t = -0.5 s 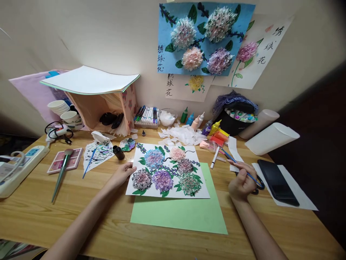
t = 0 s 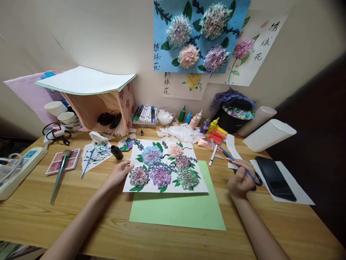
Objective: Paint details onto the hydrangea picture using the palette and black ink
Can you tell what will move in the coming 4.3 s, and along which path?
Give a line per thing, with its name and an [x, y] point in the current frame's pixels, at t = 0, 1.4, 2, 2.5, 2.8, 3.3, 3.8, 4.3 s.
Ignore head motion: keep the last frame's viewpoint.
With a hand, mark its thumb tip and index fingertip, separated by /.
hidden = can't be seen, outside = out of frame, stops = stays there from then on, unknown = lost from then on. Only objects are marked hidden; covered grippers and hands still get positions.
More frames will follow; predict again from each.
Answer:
black ink bottle: [117, 152] [167, 126] [172, 129] [173, 130] [173, 131] [171, 128] stops
thin blue paintbrush: [237, 163] [210, 134] [195, 130] [211, 125] [215, 123] [229, 125] [202, 143] [201, 143]
left hand: [137, 166]/[137, 164] [169, 130]/[170, 120] [172, 132]/[175, 123] [174, 134]/[175, 124] [174, 136]/[175, 126] [173, 133]/[173, 124] stops
right hand: [241, 168]/[232, 164] [208, 134]/[197, 133] [194, 132]/[185, 131] [212, 124]/[200, 127] [219, 121]/[207, 125] [240, 124]/[229, 125] [210, 141]/[204, 142] [207, 142]/[201, 143]

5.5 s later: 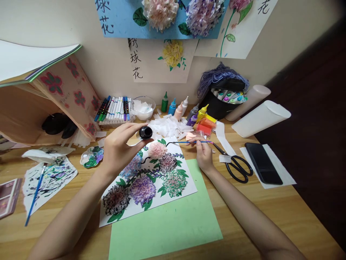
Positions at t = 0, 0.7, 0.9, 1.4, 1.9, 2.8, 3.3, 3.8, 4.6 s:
black ink bottle: [145, 133] [145, 133] [145, 133] [144, 133] [145, 133] [145, 134] [144, 134] [156, 152] [148, 155]
thin blue paintbrush: [191, 142] [195, 143] [195, 143] [199, 143] [196, 142] [199, 141] [231, 131] [194, 144] [153, 137]
left hand: [151, 140]/[151, 126] [150, 140]/[150, 126] [150, 140]/[150, 126] [150, 140]/[149, 126] [149, 141]/[149, 126] [150, 141]/[149, 126] [150, 142]/[150, 127] [164, 164]/[166, 150] [154, 167]/[161, 142]
right hand: [198, 141]/[190, 142] [203, 141]/[195, 143] [204, 141]/[197, 143] [208, 142]/[199, 143] [205, 140]/[198, 142] [207, 142]/[199, 143] [243, 135]/[233, 135] [198, 161]/[185, 153] [188, 142]/[181, 140]

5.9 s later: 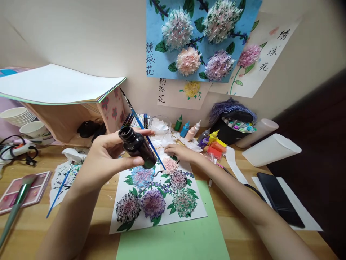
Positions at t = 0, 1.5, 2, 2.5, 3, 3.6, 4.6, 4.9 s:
black ink bottle: [138, 147] [140, 142] [177, 177] [163, 223] [95, 177] [107, 189] [106, 187] [104, 184]
thin blue paintbrush: [143, 129] [140, 125] [180, 159] [225, 209] [199, 193] [122, 194] [128, 183] [134, 176]
pile of white paper scraps: [176, 142] [170, 135] [168, 143] stops
left hand: [145, 157]/[148, 137] [148, 151]/[150, 132] [185, 189]/[188, 166] [172, 240]/[173, 203] [104, 180]/[101, 169] [114, 192]/[114, 180] [114, 191]/[114, 177] [111, 187]/[111, 175]
right hand: [176, 153]/[164, 154] [158, 145]/[154, 145] [190, 190]/[186, 198] [229, 216]/[238, 234] [209, 191]/[217, 192] [124, 195]/[122, 193] [131, 183]/[128, 181] [135, 177]/[132, 174]

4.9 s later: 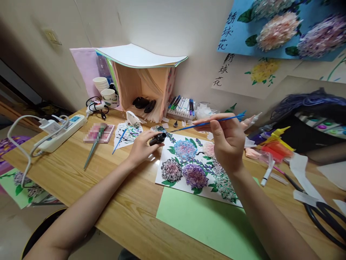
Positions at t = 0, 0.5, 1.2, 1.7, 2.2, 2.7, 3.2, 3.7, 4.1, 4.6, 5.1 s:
black ink bottle: [157, 139] [150, 133] [151, 133] [151, 132] [151, 133] [151, 133] [153, 135] [158, 141] stops
thin blue paintbrush: [208, 123] [178, 141] [179, 141] [181, 141] [182, 141] [185, 141] [189, 136] [190, 140] [185, 143] [196, 137] [199, 134]
left hand: [163, 144]/[164, 134] [157, 137]/[155, 130] [157, 137]/[155, 129] [157, 137]/[155, 129] [158, 137]/[155, 129] [158, 137]/[155, 129] [159, 139]/[157, 130] [160, 145]/[165, 136] [163, 146]/[168, 137] [162, 145]/[166, 137] [162, 145]/[165, 136]
right hand: [211, 123]/[205, 122] [179, 142]/[176, 141] [179, 142]/[176, 143] [182, 141]/[178, 141] [182, 141]/[179, 142] [185, 139]/[183, 141] [194, 135]/[190, 134] [189, 142]/[185, 138] [184, 145]/[178, 141] [195, 139]/[192, 136] [200, 135]/[197, 132]

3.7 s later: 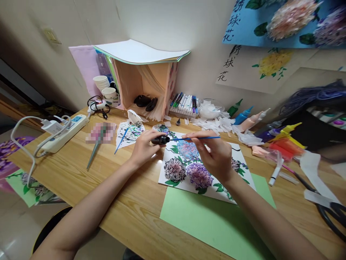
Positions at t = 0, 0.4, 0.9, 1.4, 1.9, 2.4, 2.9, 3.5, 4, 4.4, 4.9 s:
black ink bottle: [160, 140] [163, 142] [161, 140] [160, 140] [153, 134] stops
thin blue paintbrush: [194, 139] [190, 142] [201, 136] [204, 133] [195, 136] [181, 141] [182, 142] [184, 141] [185, 140] [186, 140] [189, 139]
left hand: [163, 144]/[168, 135] [166, 145]/[171, 136] [165, 144]/[169, 135] [165, 145]/[168, 135] [159, 139]/[158, 131] stops
right hand: [193, 141]/[189, 137] [188, 145]/[182, 140] [200, 139]/[196, 134] [205, 134]/[202, 131] [197, 135]/[195, 133] [183, 142]/[180, 139] [182, 142]/[179, 140] [183, 140]/[180, 140] [184, 140]/[181, 140] [186, 139]/[183, 139] [190, 137]/[186, 137]

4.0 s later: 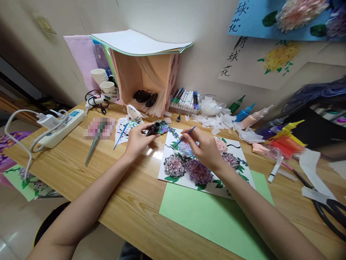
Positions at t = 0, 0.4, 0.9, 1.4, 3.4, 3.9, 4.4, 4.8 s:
black ink bottle: [152, 129] [152, 130] [153, 129] [153, 129] [145, 122] [149, 124] [158, 127] [156, 127]
thin blue paintbrush: [185, 136] [186, 136] [190, 135] [188, 137] hidden hidden [316, 175] [313, 183]
left hand: [160, 134]/[157, 125] [160, 134]/[157, 125] [160, 135]/[157, 125] [160, 135]/[157, 125] [151, 126]/[146, 120] [156, 127]/[150, 120] [164, 133]/[159, 126] [161, 131]/[155, 126]

